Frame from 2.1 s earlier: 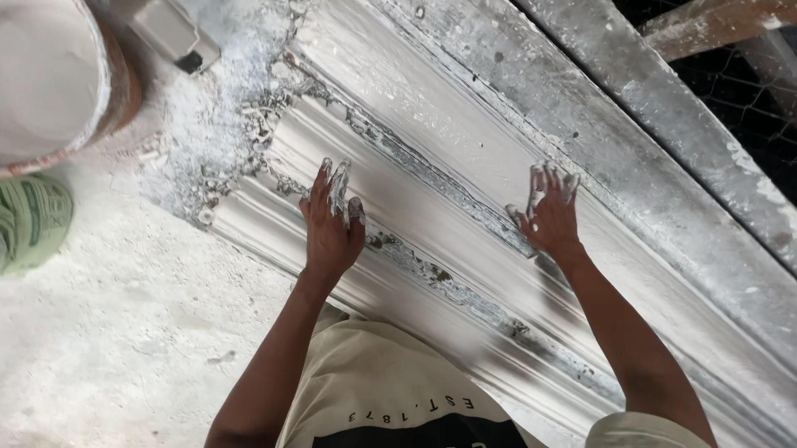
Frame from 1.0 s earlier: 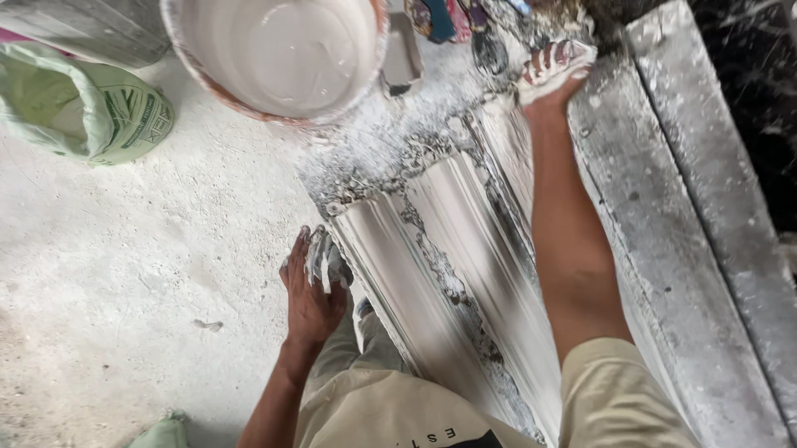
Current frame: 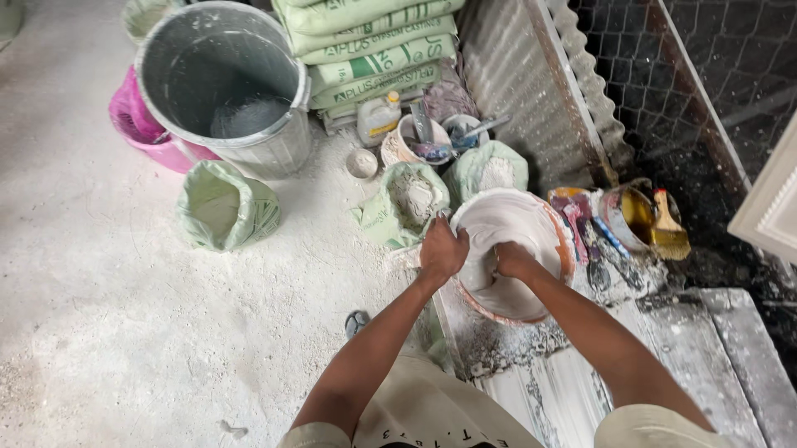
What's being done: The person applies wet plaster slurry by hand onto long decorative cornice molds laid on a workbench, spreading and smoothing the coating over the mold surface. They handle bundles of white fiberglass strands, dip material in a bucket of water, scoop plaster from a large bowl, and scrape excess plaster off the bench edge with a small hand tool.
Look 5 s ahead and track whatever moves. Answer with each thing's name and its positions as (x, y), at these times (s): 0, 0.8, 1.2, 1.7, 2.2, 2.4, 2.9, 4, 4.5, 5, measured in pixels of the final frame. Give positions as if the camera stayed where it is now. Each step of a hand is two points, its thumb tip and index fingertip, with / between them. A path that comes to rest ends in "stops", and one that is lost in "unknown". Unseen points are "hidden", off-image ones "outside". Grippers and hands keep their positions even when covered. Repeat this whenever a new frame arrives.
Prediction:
orange plaster bucket: (512, 256) (510, 257) (510, 257) (496, 263) (493, 262) (497, 260) (495, 261) (498, 265) stops
left hand: (465, 224)/(446, 216) (462, 228)/(443, 218) (462, 229)/(443, 218) (454, 224)/(437, 212) (450, 224)/(435, 217) (452, 224)/(436, 218) (452, 224)/(435, 217) (453, 229)/(437, 226) (454, 234)/(439, 227) (453, 238)/(439, 230)
right hand: (482, 271)/(486, 251) (480, 277)/(471, 263) (469, 274)/(467, 270) (461, 281)/(457, 270) (466, 282)/(462, 274) (464, 255)/(467, 250) (459, 257)/(456, 249) (449, 274)/(453, 267) (450, 287)/(449, 280) (491, 296)/(492, 289)

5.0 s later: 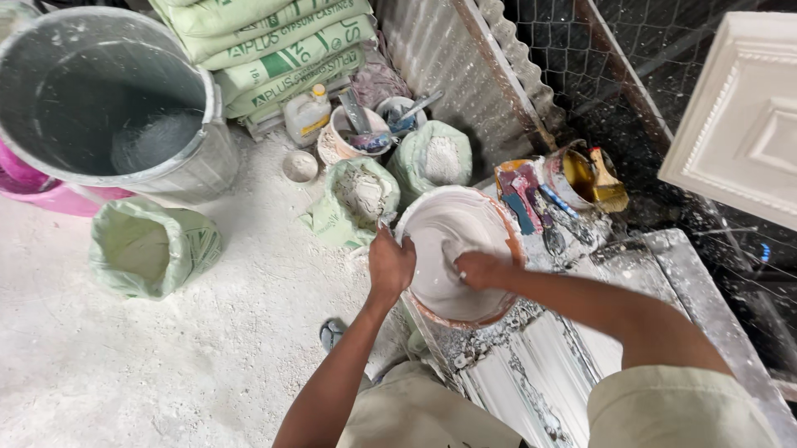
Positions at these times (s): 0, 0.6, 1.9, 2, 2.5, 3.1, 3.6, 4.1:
orange plaster bucket: (457, 256) (456, 259) (456, 259) (454, 259) (454, 262) (452, 262) (440, 262) (425, 245)
left hand: (407, 235)/(391, 229) (404, 239)/(385, 234) (403, 236)/(383, 228) (402, 239)/(384, 234) (400, 244)/(384, 234) (396, 241)/(388, 223) (388, 238)/(380, 226) (383, 223)/(365, 223)
right hand: (455, 279)/(454, 272) (430, 264)/(428, 255) (438, 262)/(436, 258) (420, 248)/(423, 245) (433, 264)/(433, 261) (430, 263)/(432, 263) (448, 269)/(449, 266) (481, 259)/(481, 255)

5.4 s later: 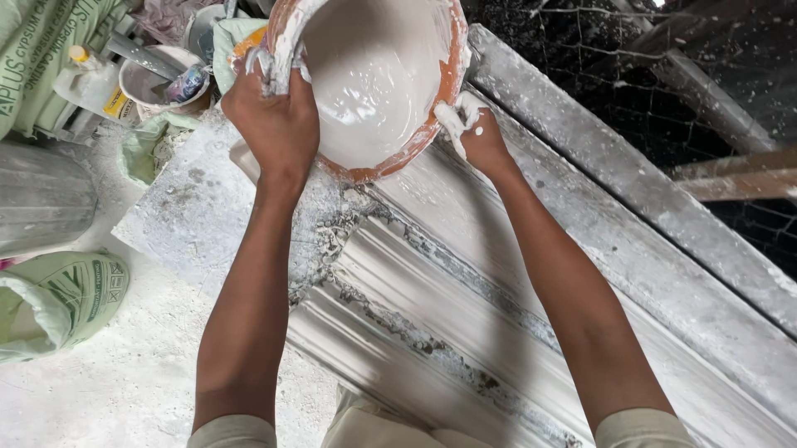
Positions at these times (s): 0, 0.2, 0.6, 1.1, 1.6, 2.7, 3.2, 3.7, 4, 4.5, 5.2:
orange plaster bucket: (367, 77) (359, 75) (362, 70) (367, 73) (431, 106) outside outside outside outside outside outside
left hand: (290, 63)/(284, 40) (288, 70)/(283, 48) (292, 78)/(287, 59) (311, 91)/(308, 80) (399, 141)/(397, 134) outside outside outside outside outside outside
right hand: (438, 109)/(441, 114) (430, 105)/(436, 113) (429, 109)/(430, 107) (431, 115)/(434, 118) (485, 148)/(480, 147) outside outside outside outside outside outside

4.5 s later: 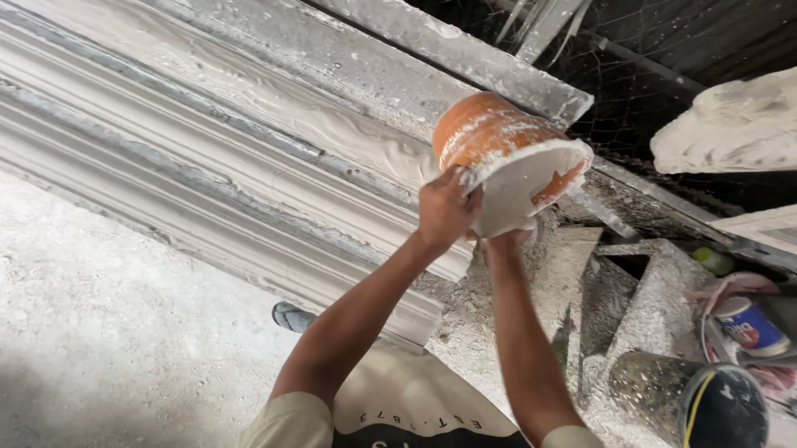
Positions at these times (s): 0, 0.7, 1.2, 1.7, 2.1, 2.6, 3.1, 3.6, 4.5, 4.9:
orange plaster bucket: (508, 162) (468, 204) (428, 186) (474, 205) (413, 166) (213, 123) outside outside outside outside
left hand: (477, 182)/(474, 173) (431, 202)/(423, 203) (413, 198)/(404, 191) (440, 217)/(436, 209) (364, 176)/(361, 182) (147, 161)/(156, 175) outside outside outside outside
right hand: (503, 191)/(511, 182) (411, 200)/(411, 192) (411, 195)/(403, 186) (457, 201)/(436, 188) (497, 196)/(469, 164) (456, 136)/(449, 126) (292, 44)/(291, 46) outside outside outside

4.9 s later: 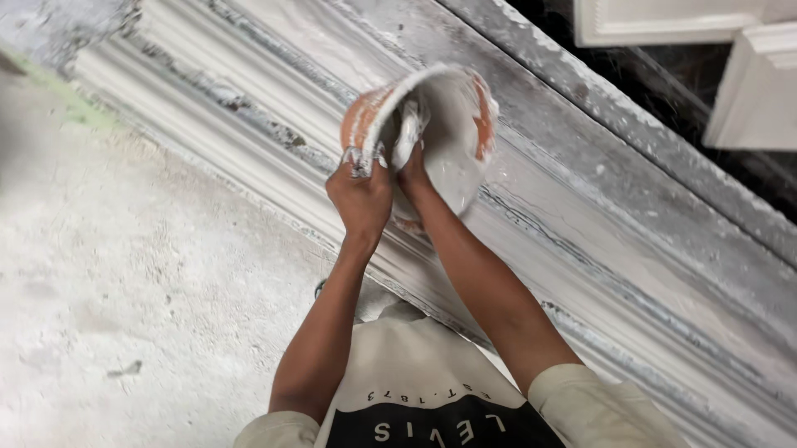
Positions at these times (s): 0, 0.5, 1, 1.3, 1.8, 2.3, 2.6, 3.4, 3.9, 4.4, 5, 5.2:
orange plaster bucket: (420, 144) (506, 152) (605, 155) (592, 154) (496, 125) (517, 171) (465, 188) (288, 316) (269, 372) (288, 391) (345, 349) (369, 328)
left hand: (374, 156)/(373, 146) (468, 142)/(461, 148) (588, 132)/(578, 139) (558, 142)/(550, 148) (452, 140)/(451, 146) (464, 182)/(460, 183) (407, 204)/(407, 215) (236, 365)/(249, 375) (218, 420)/(220, 421) (247, 422)/(244, 421) (326, 385)/(323, 389) (313, 367)/(314, 376)
right hand: (395, 133)/(403, 104) (502, 183)/(508, 185) (539, 169)/(526, 172) (534, 156)/(536, 164) (585, 177)/(583, 191) (435, 150)/(432, 140) (436, 196)/(431, 193) (284, 306)/(279, 295) (255, 329)/(248, 321) (298, 325)/(298, 318) (306, 311)/(296, 318) (319, 298)/(312, 302)

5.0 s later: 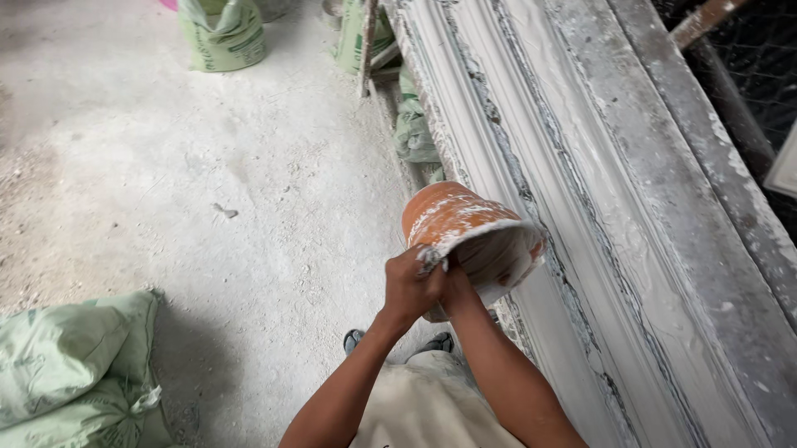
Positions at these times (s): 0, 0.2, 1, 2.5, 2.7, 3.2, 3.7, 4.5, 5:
orange plaster bucket: (472, 244) (486, 255) (561, 256) (605, 293) (559, 285) (447, 258) (399, 217) (488, 147) (484, 122)
left hand: (437, 261)/(435, 261) (427, 251)/(421, 260) (505, 251)/(499, 261) (550, 289)/(542, 297) (509, 283)/(505, 288) (416, 278)/(417, 276) (355, 237)/(359, 250) (441, 152)/(440, 160) (434, 132)/(435, 144)
right hand: (434, 226)/(425, 225) (451, 224)/(445, 222) (737, 349)/(737, 351) (498, 284)/(487, 262) (501, 280)/(489, 266) (397, 268)/(397, 279) (447, 198)/(459, 215) (644, 178)/(638, 181) (487, 116)/(473, 111)

